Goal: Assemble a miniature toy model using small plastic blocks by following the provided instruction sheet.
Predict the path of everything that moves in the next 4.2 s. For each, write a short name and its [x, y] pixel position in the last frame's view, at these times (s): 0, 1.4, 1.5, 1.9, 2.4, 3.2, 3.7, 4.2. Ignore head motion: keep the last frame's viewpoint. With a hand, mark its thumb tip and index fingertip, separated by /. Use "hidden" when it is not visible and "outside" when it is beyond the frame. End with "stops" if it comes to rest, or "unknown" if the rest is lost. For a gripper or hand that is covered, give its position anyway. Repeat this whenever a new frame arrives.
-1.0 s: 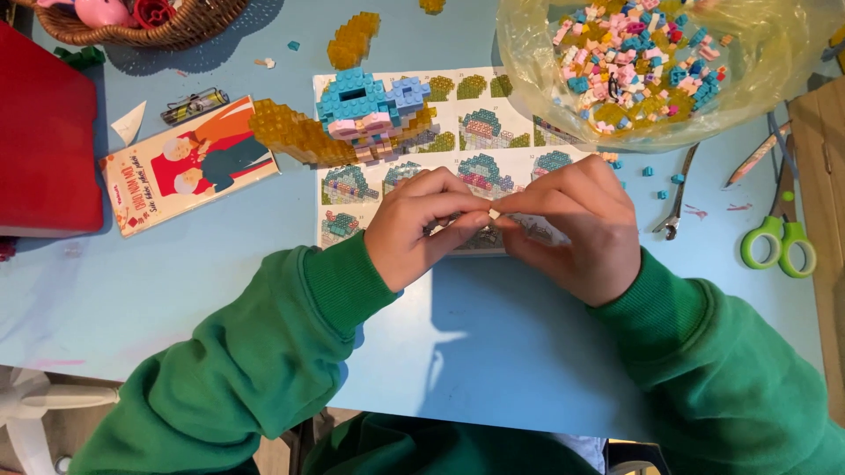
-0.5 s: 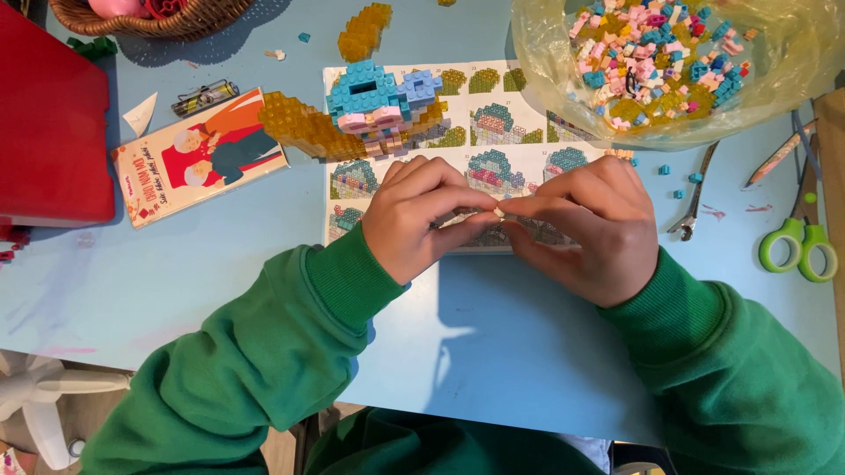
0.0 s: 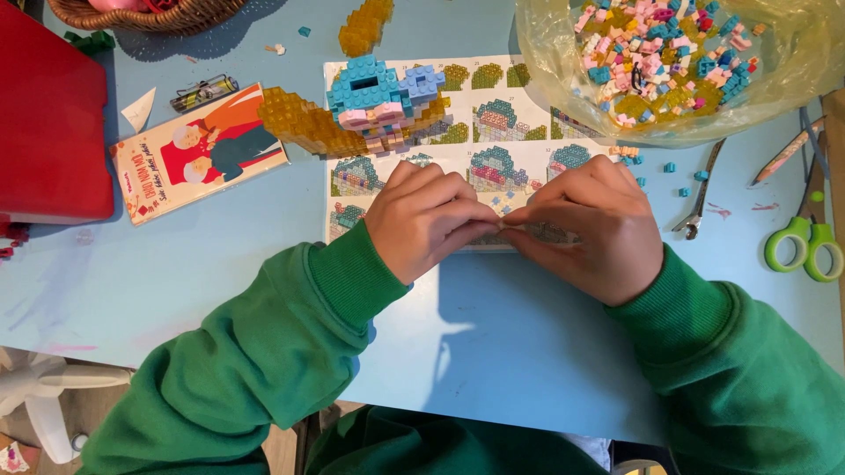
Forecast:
small cream and blue block assembly: [500, 211] [486, 215] [483, 217] [471, 222] [466, 228] stops
left hand: [495, 225]/[494, 215] [496, 215]/[500, 181] [495, 215]/[499, 181] [490, 215]/[495, 182] [489, 217]/[493, 185] [484, 216]/[493, 185] [405, 200]/[446, 165] [363, 240]/[386, 225]
right hand: [501, 233]/[513, 217] [519, 194]/[508, 198] [525, 193]/[508, 199] [504, 201]/[503, 200] [498, 197]/[502, 205] [528, 219]/[496, 208] [506, 210]/[489, 177] [484, 223]/[495, 203]

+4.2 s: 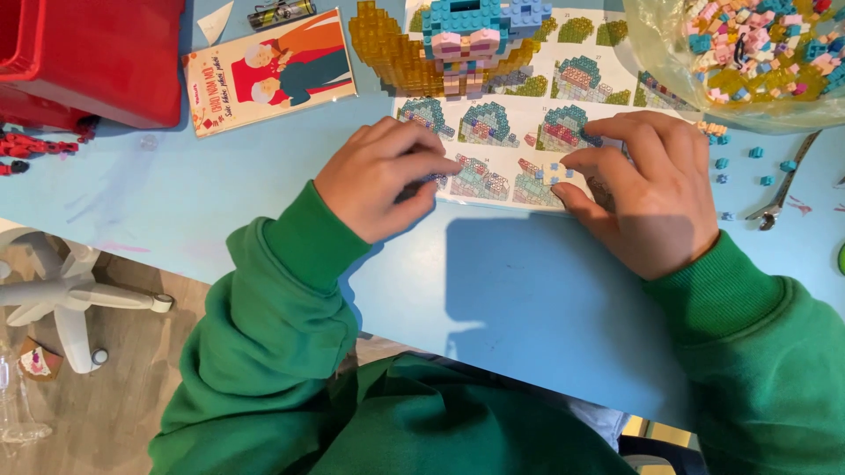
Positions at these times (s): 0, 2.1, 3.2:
small cream and blue block assembly: [560, 173] [560, 173] [564, 123]
left hand: [431, 180]/[457, 168] [422, 191]/[439, 182] [411, 193]/[429, 177]
right hand: [558, 181]/[575, 160] [737, 225]/[708, 194] [570, 145]/[582, 117]

